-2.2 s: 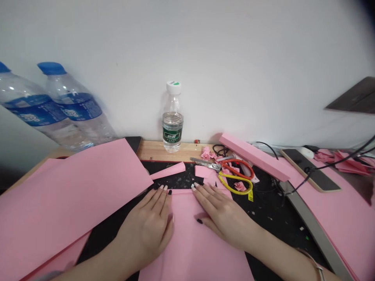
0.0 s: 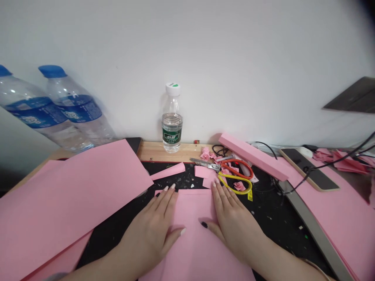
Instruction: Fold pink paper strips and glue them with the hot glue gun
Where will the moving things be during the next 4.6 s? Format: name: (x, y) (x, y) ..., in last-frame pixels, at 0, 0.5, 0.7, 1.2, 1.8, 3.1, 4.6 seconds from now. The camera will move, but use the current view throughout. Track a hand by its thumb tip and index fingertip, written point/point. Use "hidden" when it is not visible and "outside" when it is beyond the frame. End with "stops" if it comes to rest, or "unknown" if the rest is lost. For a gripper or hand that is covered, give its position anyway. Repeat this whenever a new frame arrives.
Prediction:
left hand: (180, 224)/(179, 194) (181, 222)/(175, 195) (182, 221)/(187, 195) (175, 214)/(174, 193) (165, 194)/(168, 196) (167, 193)/(173, 194) (156, 195)/(166, 192)
right hand: (203, 218)/(212, 186) (197, 216)/(196, 190) (194, 217)/(188, 191) (205, 210)/(203, 188) (212, 191)/(213, 195) (209, 193)/(203, 194) (211, 209)/(199, 193)

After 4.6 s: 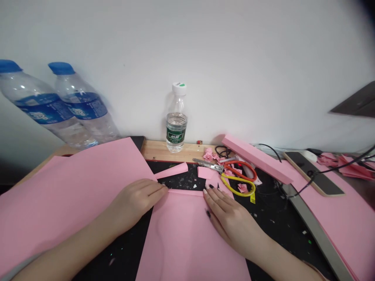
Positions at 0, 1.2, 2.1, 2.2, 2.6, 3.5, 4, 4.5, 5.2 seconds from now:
left hand: (160, 194)/(169, 191) (181, 217)/(188, 194) (162, 194)/(164, 201) (166, 190)/(165, 201) (172, 188)/(175, 189) (165, 191)/(174, 192) (160, 197)/(175, 192) (169, 212)/(177, 192) (173, 217)/(181, 191)
right hand: (213, 211)/(202, 194) (199, 218)/(193, 194) (228, 187)/(226, 191) (221, 190)/(221, 191) (212, 190)/(221, 197) (218, 196)/(207, 191) (220, 200)/(206, 192) (205, 213)/(200, 191) (202, 217)/(200, 191)

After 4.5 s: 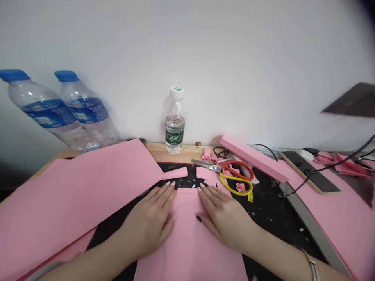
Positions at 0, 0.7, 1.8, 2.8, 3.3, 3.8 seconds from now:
left hand: (169, 211)/(176, 191) (173, 216)/(180, 191) (166, 216)/(165, 189) (167, 186)/(172, 194) (154, 198)/(172, 197) (151, 217)/(170, 206)
right hand: (204, 211)/(199, 191) (201, 216)/(199, 191) (204, 188)/(199, 180) (210, 188)/(205, 193) (216, 199)/(206, 195) (222, 215)/(206, 200)

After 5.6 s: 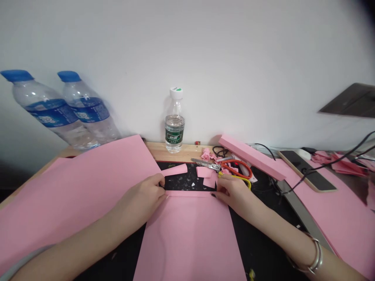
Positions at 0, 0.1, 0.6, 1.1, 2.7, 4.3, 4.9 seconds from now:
right hand: (216, 191)/(221, 195) (214, 192)/(220, 194) (220, 192)/(219, 197) (222, 206)/(213, 205) (226, 214)/(217, 200) (217, 196)/(218, 204) (217, 196)/(221, 201)

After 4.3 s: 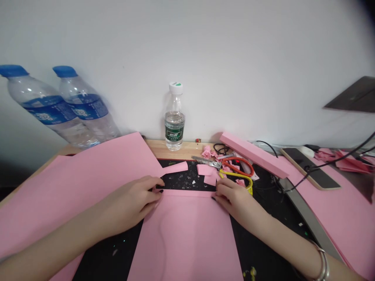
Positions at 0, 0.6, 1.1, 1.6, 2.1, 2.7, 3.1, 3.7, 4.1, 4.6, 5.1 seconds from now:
pink paper sheet with folded edge: (186, 233) (186, 234) (185, 236) (185, 238) (184, 239) (186, 238) (185, 237) (185, 236) (194, 233) stops
right hand: (218, 194)/(219, 201) (218, 194)/(222, 198) (226, 200)/(217, 201) (230, 215)/(214, 207) (232, 224)/(213, 204) (196, 225)/(190, 201) (232, 220)/(218, 207) (219, 201)/(217, 201) (223, 191)/(224, 198) (224, 189)/(221, 196) (230, 208)/(216, 198)

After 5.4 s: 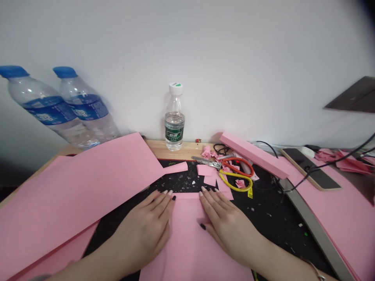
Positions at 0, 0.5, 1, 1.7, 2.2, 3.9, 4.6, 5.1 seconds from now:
left hand: (169, 218)/(177, 202) (167, 217)/(178, 200) (159, 196)/(161, 204) (162, 190)/(163, 198) (159, 197)/(166, 198) unknown
right hand: (204, 218)/(199, 197) (215, 214)/(204, 196) (226, 195)/(225, 200) (223, 190)/(225, 198) (225, 195)/(222, 200) (221, 192)/(223, 199) (226, 196)/(219, 200) (220, 217)/(209, 200)

